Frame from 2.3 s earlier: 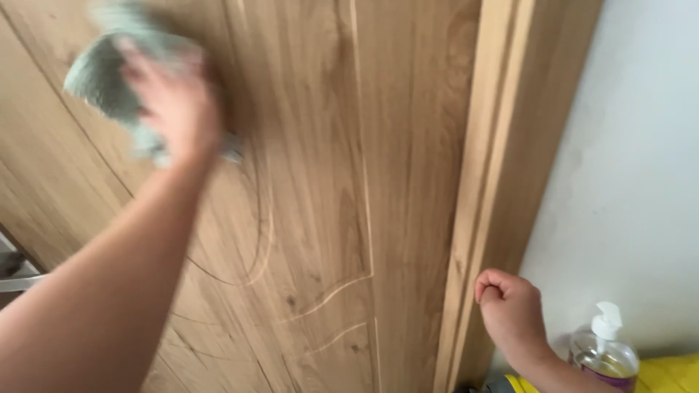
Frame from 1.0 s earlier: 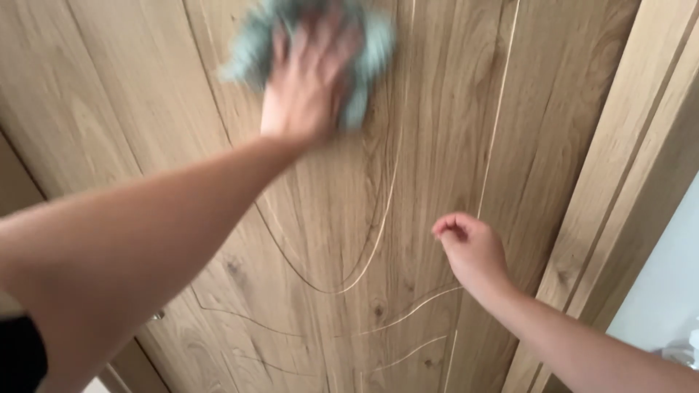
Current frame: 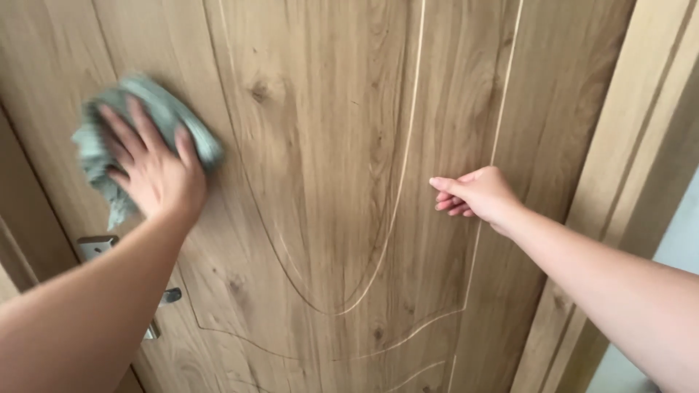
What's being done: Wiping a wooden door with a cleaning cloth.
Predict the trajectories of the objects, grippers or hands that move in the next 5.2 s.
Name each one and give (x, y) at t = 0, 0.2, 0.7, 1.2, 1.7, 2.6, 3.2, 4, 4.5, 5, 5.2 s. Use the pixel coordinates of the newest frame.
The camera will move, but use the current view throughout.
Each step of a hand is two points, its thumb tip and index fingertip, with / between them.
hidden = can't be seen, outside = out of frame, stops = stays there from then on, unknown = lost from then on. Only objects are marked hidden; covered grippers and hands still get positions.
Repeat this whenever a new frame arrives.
green cleaning cloth: (142, 142) (197, 103) (115, 113) (149, 155) (187, 147) (137, 103) (173, 97) (245, 154) (238, 120) (235, 137) (319, 136)
left hand: (192, 131)/(144, 100) (256, 108)/(212, 67) (183, 95)/(126, 69) (194, 148)/(142, 116) (226, 141)/(175, 105) (187, 99)/(135, 80) (230, 93)/(171, 68) (292, 165)/(255, 119) (282, 129)/(249, 85) (286, 141)/(248, 98) (329, 157)/(335, 109)

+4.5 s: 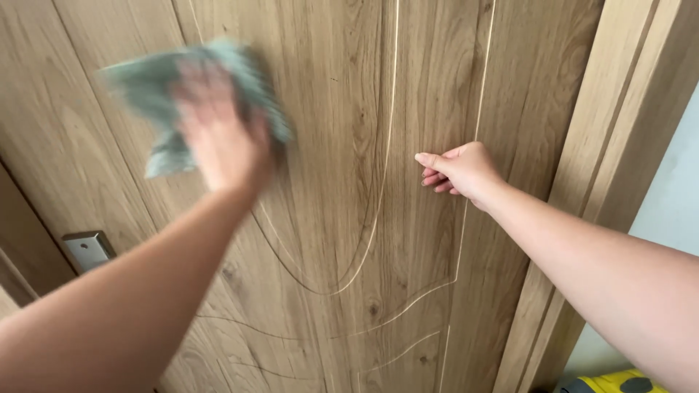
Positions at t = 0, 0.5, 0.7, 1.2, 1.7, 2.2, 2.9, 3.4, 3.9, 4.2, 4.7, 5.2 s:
green cleaning cloth: (201, 105) (200, 124) (291, 118) (254, 72) (199, 105) (221, 151) (225, 100) (286, 144) (348, 83) (306, 125) (411, 131) (434, 67)
left hand: (251, 112)/(210, 65) (256, 125)/(209, 80) (303, 140)/(305, 88) (297, 96)/(279, 41) (257, 120)/(223, 69) (268, 174)/(250, 120) (282, 118)/(244, 62) (326, 176)/(318, 118) (387, 114)/(373, 52) (351, 148)/(330, 90) (437, 165)/(437, 104) (460, 86)/(446, 26)
right hand: (419, 158)/(429, 174) (418, 159)/(428, 176) (420, 159)/(430, 177) (419, 159)/(430, 175) (419, 160)/(429, 177) (421, 160)/(431, 179) (424, 159)/(433, 177) (423, 162)/(432, 180) (427, 162)/(435, 179) (430, 163)/(437, 180) (460, 192)/(458, 204) (480, 194)/(474, 207)

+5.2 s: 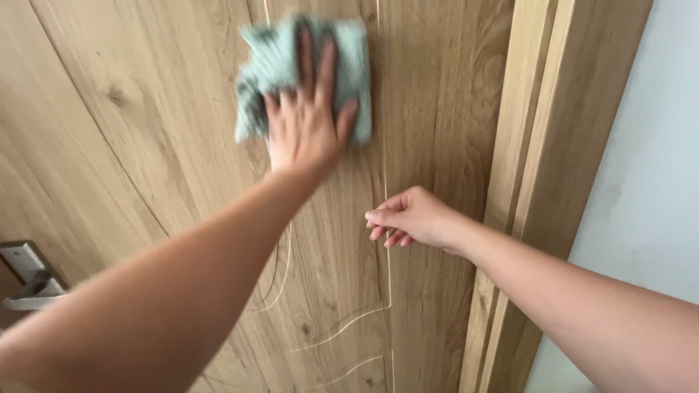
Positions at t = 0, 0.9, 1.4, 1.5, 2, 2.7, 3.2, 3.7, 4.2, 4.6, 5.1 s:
green cleaning cloth: (306, 81) (168, 154) (242, 140) (193, 146) (120, 135) (121, 138) (187, 117) (169, 113) (171, 125) (179, 128) (156, 142)
left hand: (341, 100)/(310, 38) (215, 139)/(148, 113) (274, 179)/(276, 122) (233, 183)/(230, 127) (166, 166)/(136, 110) (169, 170)/(139, 110) (220, 161)/(214, 100) (208, 150)/(194, 95) (206, 156)/(199, 105) (213, 164)/(205, 113) (193, 178)/(186, 126)
right hand: (370, 214)/(371, 227) (351, 215)/(351, 226) (281, 201)/(282, 214) (273, 197)/(275, 210) (226, 96)/(239, 119) (221, 95)/(244, 117) (249, 119)/(250, 133) (283, 132)/(276, 143) (276, 130)/(269, 143) (254, 105)/(255, 122) (229, 93)/(236, 116)

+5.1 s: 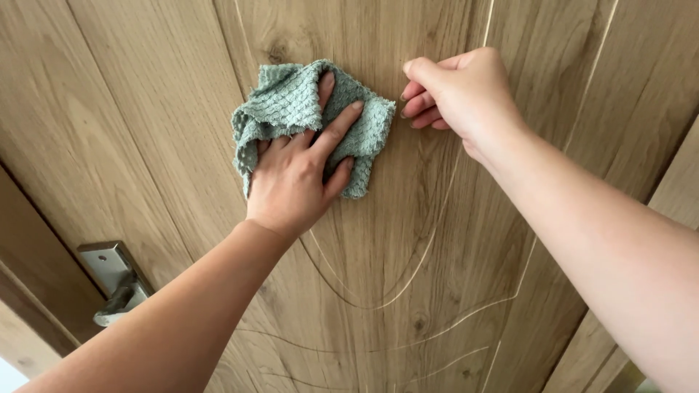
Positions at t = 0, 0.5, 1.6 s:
green cleaning cloth: (312, 124) (318, 120) (353, 138)
left hand: (347, 168)/(357, 105) (351, 163)/(363, 98) (384, 176)/(399, 118)
right hand: (410, 64)/(411, 92) (415, 64)/(411, 90) (478, 122)/(461, 136)

